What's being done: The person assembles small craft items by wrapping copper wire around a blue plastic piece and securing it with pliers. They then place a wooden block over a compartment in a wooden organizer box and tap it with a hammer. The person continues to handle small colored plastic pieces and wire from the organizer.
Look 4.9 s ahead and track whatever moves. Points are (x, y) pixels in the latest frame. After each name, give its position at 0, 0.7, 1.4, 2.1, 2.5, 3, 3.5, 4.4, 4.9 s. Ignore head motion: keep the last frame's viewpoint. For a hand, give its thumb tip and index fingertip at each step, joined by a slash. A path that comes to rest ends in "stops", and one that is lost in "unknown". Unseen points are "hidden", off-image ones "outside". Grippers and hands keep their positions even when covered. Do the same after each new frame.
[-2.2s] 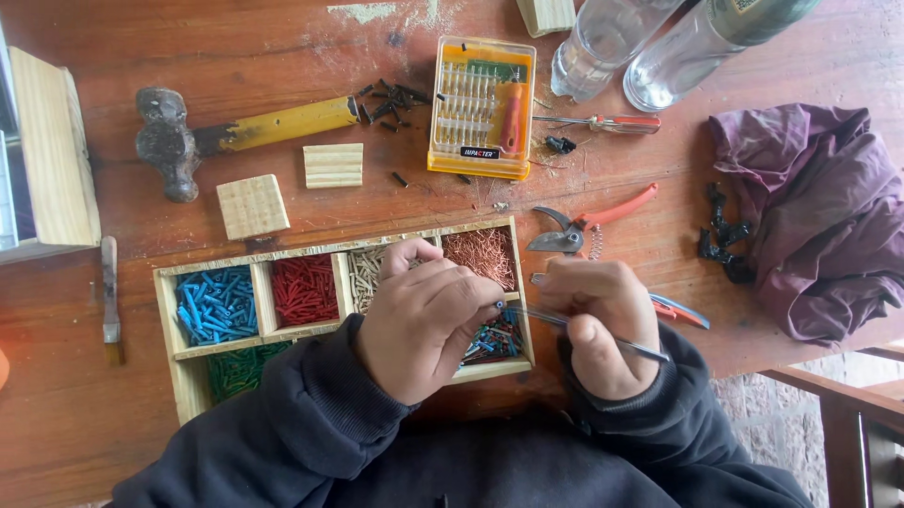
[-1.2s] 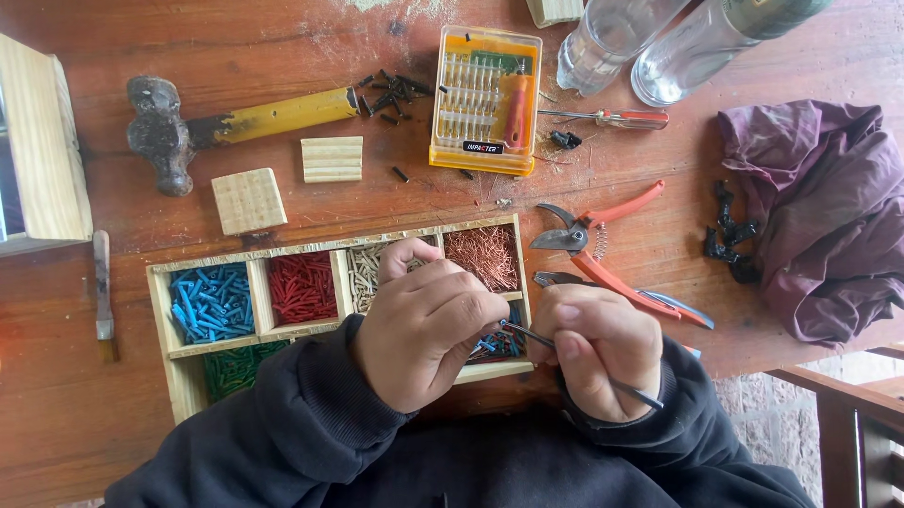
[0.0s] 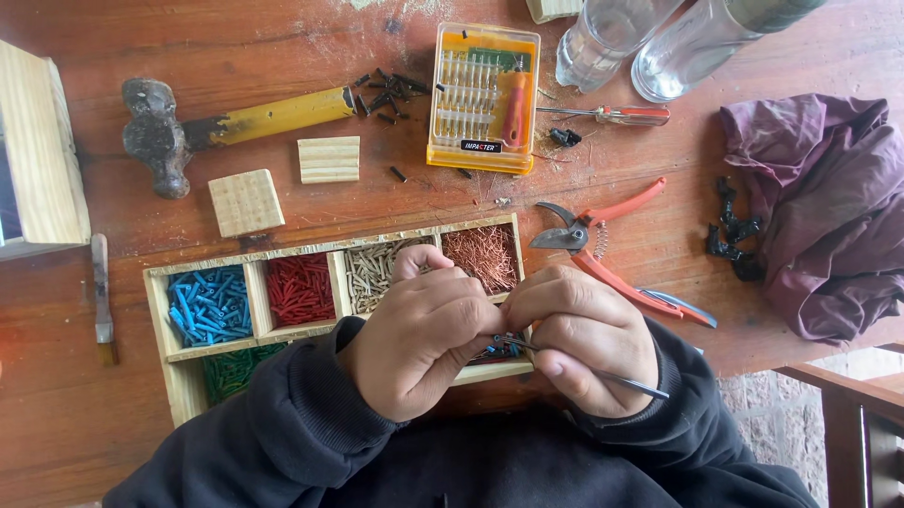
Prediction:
metal tweezers: (593, 371) (582, 376) (645, 354) (605, 345) (613, 339) (630, 328) (633, 288) (625, 274) (612, 280)
small blue wire piece: hidden hidden (493, 304) (506, 319) (530, 321) (549, 306) (567, 261) (572, 241) (556, 252)
left hand: (486, 331)/(497, 340) (479, 327)/(490, 326) (491, 315)/(501, 306) (493, 317)/(505, 311) (505, 326)/(519, 327) (510, 317)/(525, 319) (481, 286)/(492, 293) (475, 247)/(475, 245) (474, 239)/(472, 232)
right hand: (551, 357)/(530, 359) (523, 354)/(524, 349) (575, 319)/(546, 315) (502, 334)/(501, 304) (509, 332)/(500, 314) (539, 320)/(526, 304) (563, 271)/(546, 262) (568, 248)/(550, 243) (550, 259)/(537, 251)

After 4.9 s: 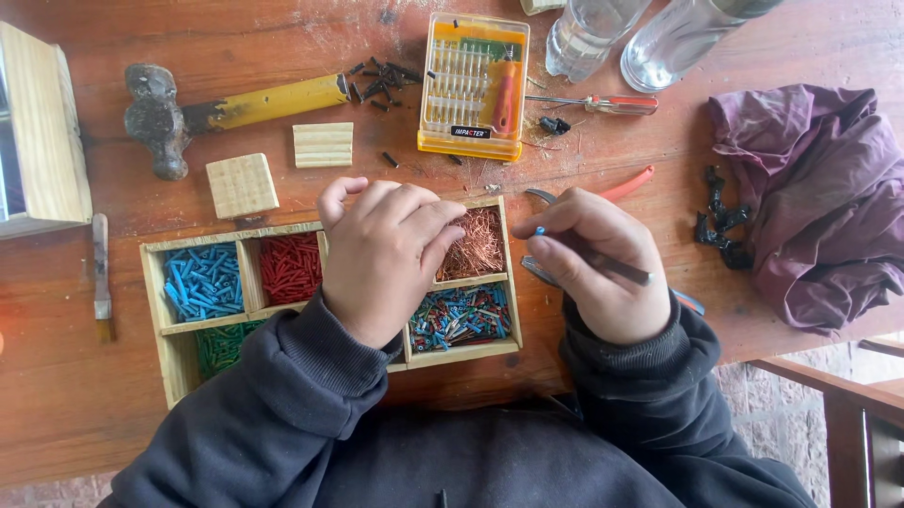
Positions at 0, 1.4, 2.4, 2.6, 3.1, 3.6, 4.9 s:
metal tweezers: (593, 258) (650, 256) (555, 263) (553, 270) (562, 267) (560, 278) (628, 265)
small blue wire piece: (540, 231) (229, 294) hidden hidden hidden hidden hidden
square wooden block: (243, 185) (243, 185) (243, 185) (243, 185) (243, 185) (243, 185) (348, 197)
left hand: (463, 221)/(461, 215) (221, 298)/(225, 295) (460, 300)/(443, 206) (466, 287)/(454, 199) (454, 296)/(448, 213) (462, 314)/(452, 220) (350, 230)/(345, 153)
right hand: (534, 238)/(522, 231) (618, 206)/(579, 199) (540, 222)/(487, 196) (535, 229)/(483, 204) (541, 234)/(494, 193) (541, 244)/(490, 214) (590, 215)/(547, 199)

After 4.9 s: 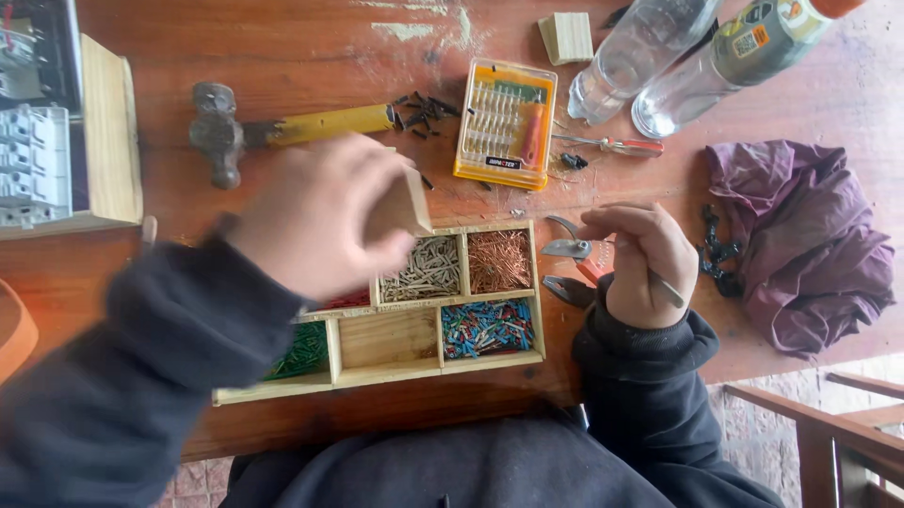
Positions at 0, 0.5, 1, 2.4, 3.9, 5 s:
metal tweezers: (655, 278) (599, 317) (547, 354) (550, 346) (632, 222) hidden
square wooden block: (401, 206) (506, 263) (506, 262) stops
left hand: (400, 237)/(402, 167) (507, 292)/(518, 227) (494, 301)/(508, 247) (445, 318)/(489, 250) (487, 293)/(503, 253) (335, 390)/(348, 342)
right hand: (621, 233)/(585, 217) (572, 293)/(528, 276) (544, 306)/(511, 273) (550, 315)/(506, 273) (619, 230)/(616, 214) (308, 141)/(284, 104)

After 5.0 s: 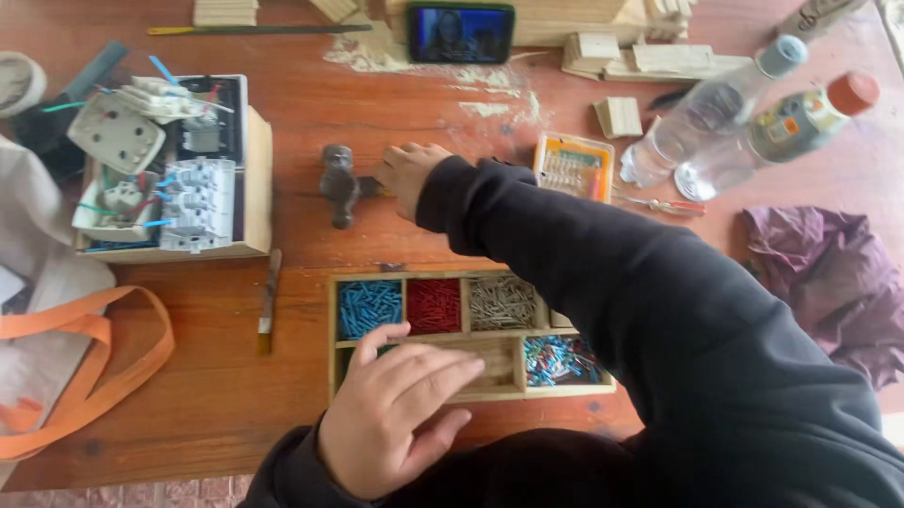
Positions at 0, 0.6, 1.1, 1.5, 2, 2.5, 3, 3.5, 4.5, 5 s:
square wooden block: (559, 315) (559, 315) (559, 315) (562, 308) (559, 309) (563, 307) (564, 307) (559, 308) (570, 284) (413, 222)
yellow-handled hammer: (379, 185) (485, 178) (664, 308) (652, 306) (641, 311) (652, 315) (665, 312) (628, 313) (711, 299) (551, 212)
left hand: (464, 406)/(480, 364) (460, 427)/(487, 403) (558, 338)/(563, 273) (552, 330)/(569, 275) (556, 333)/(567, 276) (560, 336)/(568, 276) (558, 334)/(561, 277) (556, 335)/(569, 275) (572, 291)/(556, 277) (421, 258)/(399, 209)
right hand: (396, 203)/(380, 175) (474, 202)/(483, 166) (622, 329)/(638, 292) (609, 320)/(630, 296) (596, 325)/(630, 305) (600, 332)/(636, 290) (614, 326)/(650, 307) (591, 330)/(626, 309) (681, 297)/(668, 320) (522, 229)/(545, 205)

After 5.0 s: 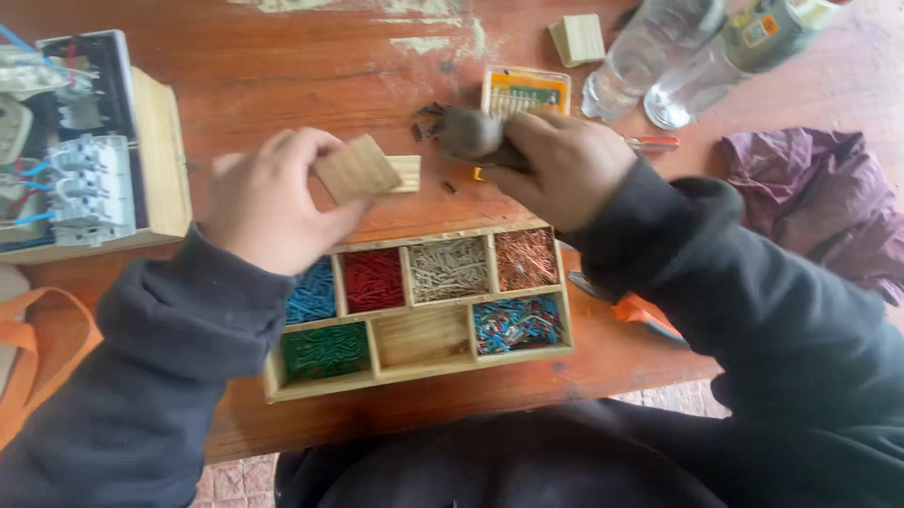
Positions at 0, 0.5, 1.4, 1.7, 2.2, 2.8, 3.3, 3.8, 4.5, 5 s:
metal tweezers: hidden hidden (628, 202) (636, 198) (715, 277) (643, 292) (595, 337) (580, 345) stops
square wooden block: (357, 169) (296, 168) (303, 181) stops
yellow-handled hammer: (506, 150) (383, 111) (351, 167) stops
left hand: (371, 211)/(342, 155) (302, 193)/(279, 151) (494, 454)/(503, 414) (545, 431)/(558, 413) (461, 388)/(477, 380) (496, 346)/(501, 331) stops
right hand: (481, 172)/(508, 141) (357, 125)/(357, 110) (638, 196)/(632, 190) (620, 191)/(617, 185) (689, 266)/(692, 255) (616, 321)/(607, 314) (578, 367)/(563, 347) (556, 370)/(549, 355) (572, 353)/(556, 348) (549, 354)/(544, 352)

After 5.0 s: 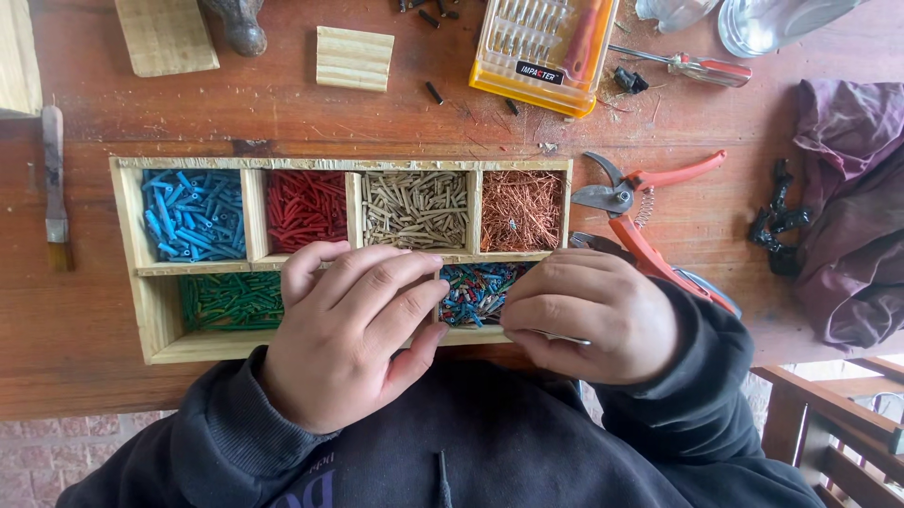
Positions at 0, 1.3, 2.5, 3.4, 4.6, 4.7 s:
metal tweezers: (548, 334) (534, 317) (697, 257) (678, 250) (669, 258) (664, 258)
left hand: (440, 312)/(446, 288) (379, 327)/(419, 326) (489, 304)/(509, 300) (500, 302)/(516, 310) (502, 313)/(499, 313) (508, 315)/(497, 313)
right hand: (508, 328)/(502, 323) (504, 307)/(507, 305) (676, 248)/(685, 237) (651, 244)/(661, 230) (639, 252)/(650, 242) (636, 252)/(646, 241)

